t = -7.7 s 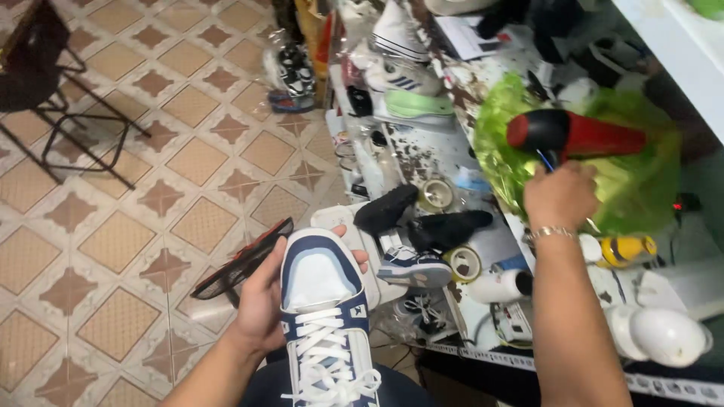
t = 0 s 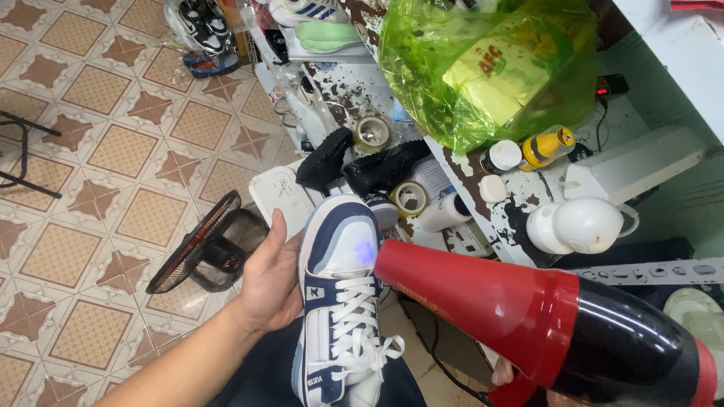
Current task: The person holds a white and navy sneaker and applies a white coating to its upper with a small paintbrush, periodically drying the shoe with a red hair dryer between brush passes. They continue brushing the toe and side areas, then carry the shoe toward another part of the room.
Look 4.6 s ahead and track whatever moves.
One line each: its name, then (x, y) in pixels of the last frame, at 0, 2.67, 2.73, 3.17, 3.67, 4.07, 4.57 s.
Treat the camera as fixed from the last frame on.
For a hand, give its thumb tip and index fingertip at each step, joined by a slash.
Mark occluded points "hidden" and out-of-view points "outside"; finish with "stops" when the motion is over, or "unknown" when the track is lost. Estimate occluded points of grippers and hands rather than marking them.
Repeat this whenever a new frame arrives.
white and navy sneaker: (343, 305) (336, 326) (335, 324) (336, 320) (325, 300) (308, 295) (282, 306)
red and black hair dryer: hidden hidden hidden hidden hidden (522, 136) (543, 30)
small blue paintbrush: hidden hidden hidden hidden hidden (530, 215) (523, 69)
left hand: (276, 211)/(350, 216) (239, 245)/(342, 239) (239, 245)/(341, 238) (244, 236)/(340, 235) (251, 216)/(330, 215) (258, 207)/(326, 209) (230, 220)/(296, 215)

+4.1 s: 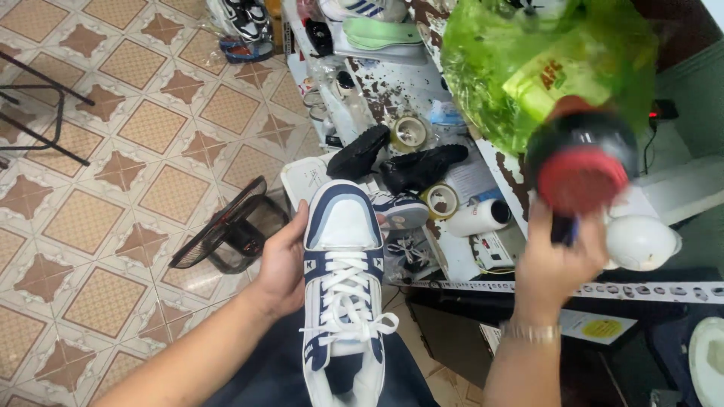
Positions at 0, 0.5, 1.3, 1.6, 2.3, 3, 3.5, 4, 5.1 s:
white and navy sneaker: (344, 288) (320, 296) (337, 304) (344, 305) (353, 315) (352, 315) (352, 315) (348, 314) (346, 312)
red and black hair dryer: (579, 153) (595, 50) (570, 46) stops
small blue paintbrush: (571, 232) (565, 86) (541, 110) (554, 271) (473, 305) (459, 313) (467, 322) stops
left hand: (303, 196)/(368, 205) (277, 206)/(340, 207) (297, 212)/(361, 210) (306, 216)/(359, 221) (319, 223)/(371, 227) (318, 223)/(369, 226) (318, 224)/(368, 225) (315, 225)/(366, 225) (307, 224)/(359, 229)
right hand: (539, 203)/(559, 195) (554, 89)/(590, 89) (549, 106)/(561, 85) (621, 328)/(546, 276) (433, 274)/(466, 288) (420, 279)/(457, 296) (423, 281)/(463, 300) (426, 277)/(465, 296) (419, 278)/(460, 298)

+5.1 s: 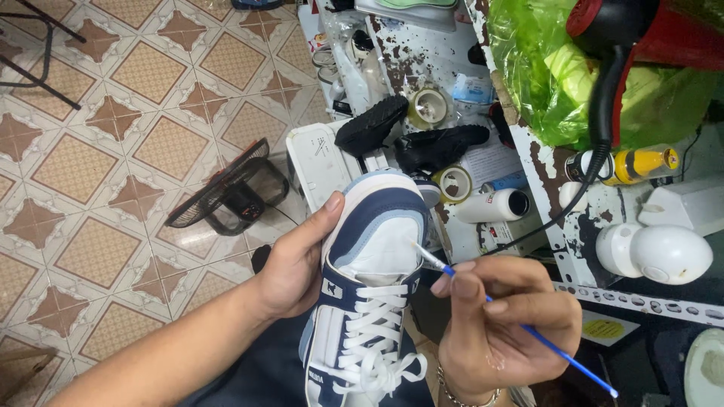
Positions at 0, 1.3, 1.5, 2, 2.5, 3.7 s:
white and navy sneaker: (368, 294) (359, 280) (358, 277) (357, 275) (360, 273) (347, 261)
small blue paintbrush: (514, 318) (462, 284) (473, 288) (468, 284) (462, 281) (597, 85)
left hand: (332, 197)/(386, 207) (328, 186)/(381, 197) (327, 183)/(386, 195) (330, 182)/(391, 196) (333, 186)/(381, 198) (309, 183)/(375, 195)
right hand: (461, 268)/(504, 294) (420, 254)/(444, 271) (425, 251)/(448, 268) (420, 250)/(441, 263) (414, 243)/(437, 258) (585, 95)/(614, 92)

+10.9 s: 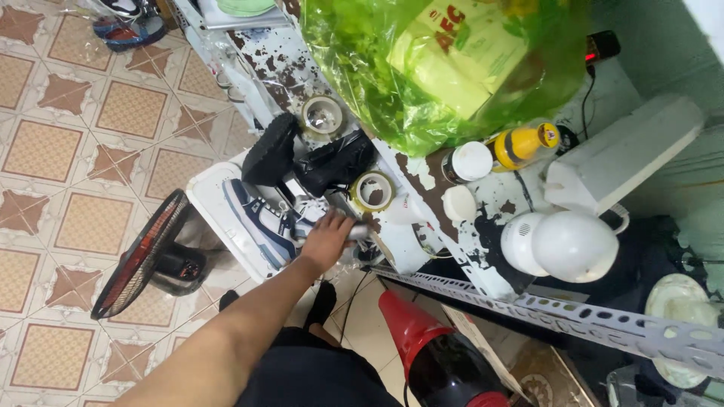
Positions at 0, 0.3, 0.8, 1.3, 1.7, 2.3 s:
white and navy sneaker: (330, 231) (330, 237) (226, 309) (211, 333) (225, 331) (227, 341)
red and black hair dryer: hidden hidden (490, 323) (449, 312) (450, 320) (443, 326)
left hand: (346, 243)/(351, 217) (338, 260)/(339, 227) (141, 280)/(192, 216) (134, 301)/(216, 234) (160, 269)/(214, 249) (167, 274)/(221, 263)

